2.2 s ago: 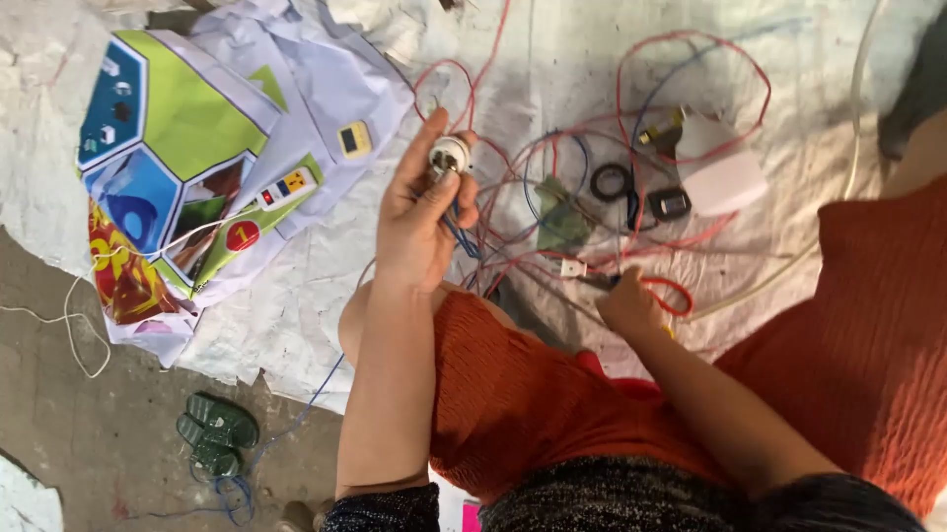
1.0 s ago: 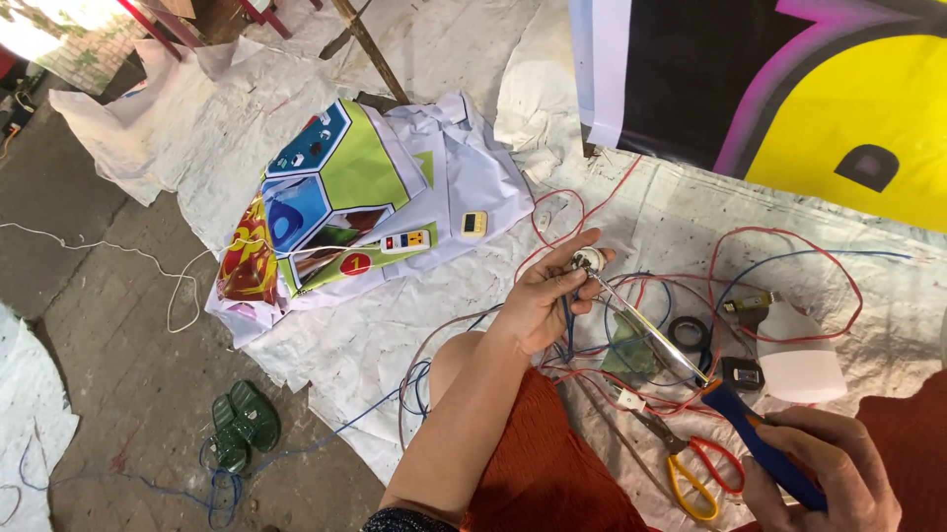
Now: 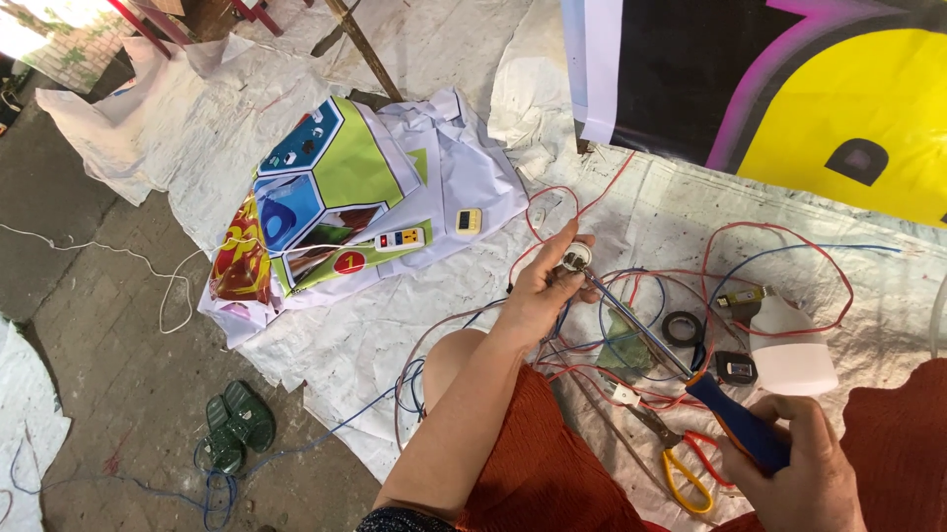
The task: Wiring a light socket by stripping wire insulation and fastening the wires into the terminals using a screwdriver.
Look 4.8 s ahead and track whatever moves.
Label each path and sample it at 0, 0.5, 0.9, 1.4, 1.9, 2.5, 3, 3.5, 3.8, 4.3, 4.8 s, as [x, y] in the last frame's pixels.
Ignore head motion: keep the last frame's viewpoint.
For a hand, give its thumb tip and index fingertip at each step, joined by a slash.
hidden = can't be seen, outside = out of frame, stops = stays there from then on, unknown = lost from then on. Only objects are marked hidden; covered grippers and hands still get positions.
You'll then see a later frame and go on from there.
blue electrical wire: [562, 315] [560, 312] [562, 312] [564, 307] [568, 306] [568, 304] [572, 296] [575, 285] [579, 282] [572, 277] [567, 302]
right hand: [731, 454]/[769, 417] [745, 433]/[749, 391] [718, 441]/[745, 405] [725, 427]/[729, 407] [720, 433]/[725, 409] [719, 438]/[735, 403] [708, 455]/[746, 406] [762, 431]/[746, 391] [756, 432]/[761, 404] [748, 453]/[746, 411] [732, 459]/[756, 410]

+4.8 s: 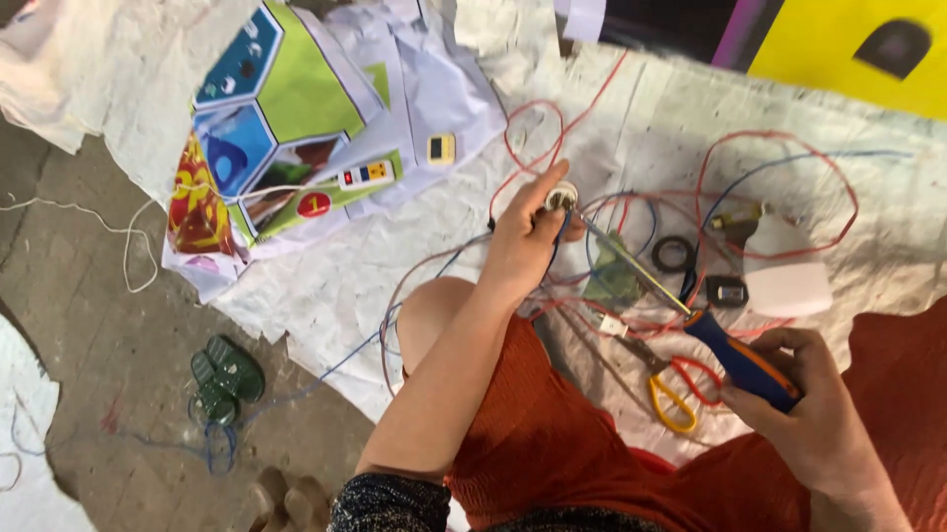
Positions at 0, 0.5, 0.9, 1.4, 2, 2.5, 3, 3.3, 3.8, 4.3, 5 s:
white round light socket: [561, 197] [562, 200] [565, 200] [567, 200] [565, 195] [599, 214] [633, 246] [651, 240] [646, 253] [695, 223] [681, 239]
blue and orange screwdriver: [688, 313] [693, 309] [696, 313] [707, 309] [682, 326] [783, 287] [692, 224] [726, 218] [714, 226] [779, 210] [764, 213]
blue electrical wire: [556, 245] [564, 236] [566, 236] [567, 237] [565, 238] [576, 267] [596, 289] [601, 287] [609, 299] [633, 276] [633, 293]
left hand: [560, 216]/[564, 167] [559, 220]/[569, 171] [562, 220]/[574, 168] [564, 224]/[573, 170] [564, 216]/[568, 164] [592, 232]/[592, 177] [617, 258]/[606, 186] [630, 259]/[634, 198] [631, 263]/[623, 200] [632, 249]/[636, 212] [663, 246]/[659, 259]
right hand: [734, 399]/[762, 348] [786, 362]/[760, 336] [744, 399]/[767, 349] [790, 371]/[781, 337] [782, 344]/[700, 365] [709, 329]/[700, 315] [629, 270]/[633, 238] [658, 257]/[665, 219] [647, 273]/[647, 228] [701, 244]/[707, 201] [687, 257]/[686, 206]

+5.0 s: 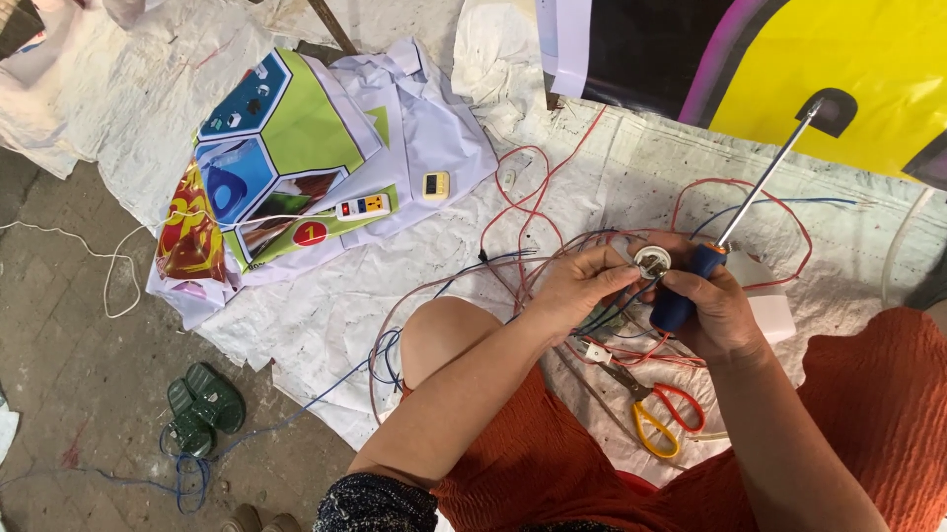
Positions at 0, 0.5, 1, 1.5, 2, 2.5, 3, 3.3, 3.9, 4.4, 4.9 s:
white round light socket: [653, 263] [655, 273] [653, 280] [645, 279] [632, 259] [630, 258] [629, 260] [619, 251] [618, 258] stops
blue and orange screwdriver: [721, 242] [723, 246] [719, 252] [709, 251] [716, 258] [703, 260] [703, 262] [718, 260] [688, 251] [687, 246] [683, 245]
blue electrical wire: [613, 310] [620, 320] [622, 327] [624, 328] [622, 311] stops
left hand: [638, 269]/[635, 280] [643, 285]/[632, 273] [646, 289]/[646, 275] [637, 298]/[640, 268] [631, 279]/[628, 237] [631, 274]/[632, 235] [635, 277]/[632, 237] [627, 271]/[619, 234] [623, 273]/[612, 240] [631, 282]/[618, 243] [630, 287]/[622, 250]
right hand: [658, 279]/[656, 236] [674, 290]/[664, 247] [669, 289]/[653, 251] [661, 290]/[649, 255] [650, 283]/[660, 267] [646, 280]/[651, 273] [646, 280]/[649, 277] [659, 275]/[665, 276] [643, 271]/[644, 270] [636, 273]/[645, 267] [634, 276]/[643, 273]

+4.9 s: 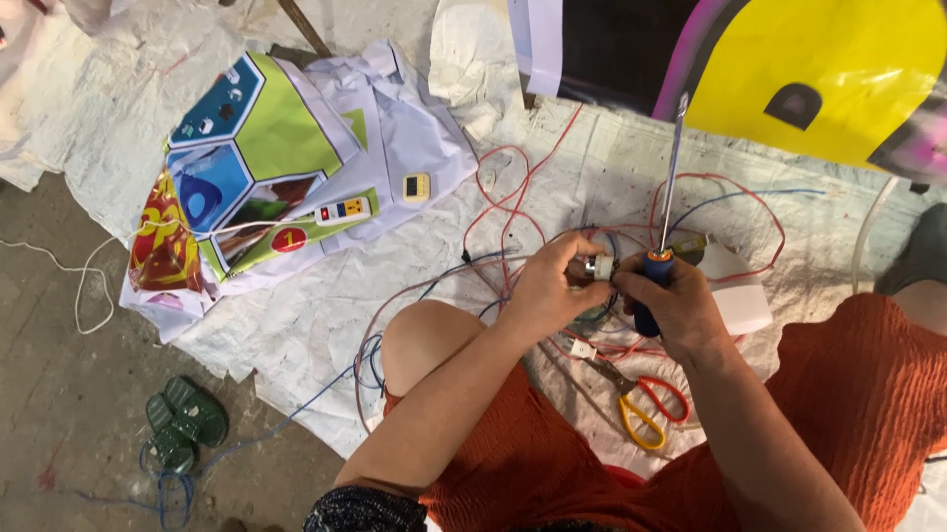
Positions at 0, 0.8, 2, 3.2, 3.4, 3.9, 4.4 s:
white round light socket: [599, 267] [547, 234] [554, 238] [556, 239] [559, 236] stops
blue and orange screwdriver: [661, 245] [602, 344] [673, 258] [638, 239] stops
blue electrical wire: [608, 309] [569, 270] [567, 287] [567, 290] [568, 287] [566, 285] [572, 290]
left hand: [612, 288]/[603, 252] [560, 258]/[543, 222] [560, 260]/[548, 225] [575, 262]/[555, 226] [575, 256]/[555, 222] [567, 251]/[548, 214] [555, 252]/[550, 222]
right hand: [616, 277]/[624, 274] [596, 368]/[609, 366] [622, 275]/[633, 269] [586, 246]/[593, 240] [585, 243]/[589, 236] stops

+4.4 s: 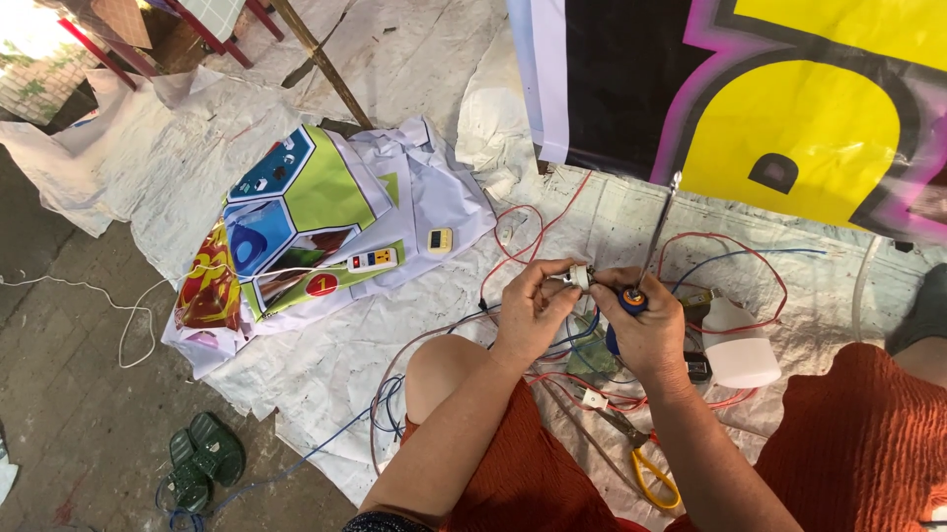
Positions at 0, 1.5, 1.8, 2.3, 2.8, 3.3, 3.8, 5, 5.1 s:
white round light socket: [577, 276] [580, 279] [583, 283] [581, 286] [579, 282] [550, 258] [549, 259] [555, 269] [556, 269]
blue and orange screwdriver: [641, 282] [646, 284] [650, 287] [644, 284] [644, 284] [657, 363] [662, 365] [679, 363] [681, 360]
blue electrical wire: [587, 328] [585, 331] [588, 331] [585, 337] [588, 331] [565, 311] [561, 311] [576, 308] [577, 309]
left hand: [572, 294]/[568, 269] [575, 292]/[574, 267] [590, 305]/[579, 263] [590, 303]/[583, 269] [582, 296]/[579, 269] [555, 278]/[551, 245] [558, 277]/[549, 246] [562, 286]/[556, 253] [563, 287]/[558, 254]
right hand: [599, 285]/[602, 275] [603, 290]/[606, 283] [603, 291]/[608, 288] [603, 298]/[611, 293] [600, 288]/[604, 282] [668, 402]/[693, 339] [686, 411]/[691, 364] [704, 414]/[713, 360] [707, 406]/[720, 361]

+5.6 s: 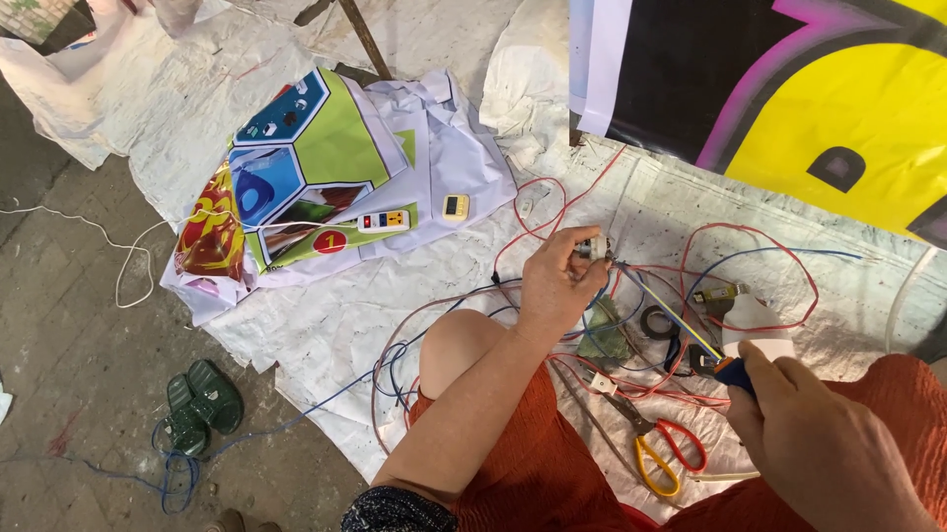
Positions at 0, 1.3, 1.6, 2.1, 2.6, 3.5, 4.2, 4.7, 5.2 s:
blue and orange screwdriver: [719, 359] [714, 365] [713, 365] [719, 360] [709, 361] [710, 364] [692, 372] [682, 372] [673, 378]
blue electrical wire: [611, 293] [612, 294] [612, 294] [613, 294] [611, 296] [611, 295] [605, 294] [605, 294] [589, 298]
right hand: [739, 403]/[757, 354] [748, 418]/[738, 364] [743, 412]/[748, 360] [734, 412]/[767, 362] [739, 394]/[723, 385] [736, 386]/[715, 397] [713, 398]/[699, 370] [679, 417]/[698, 368] [689, 407]/[680, 379]

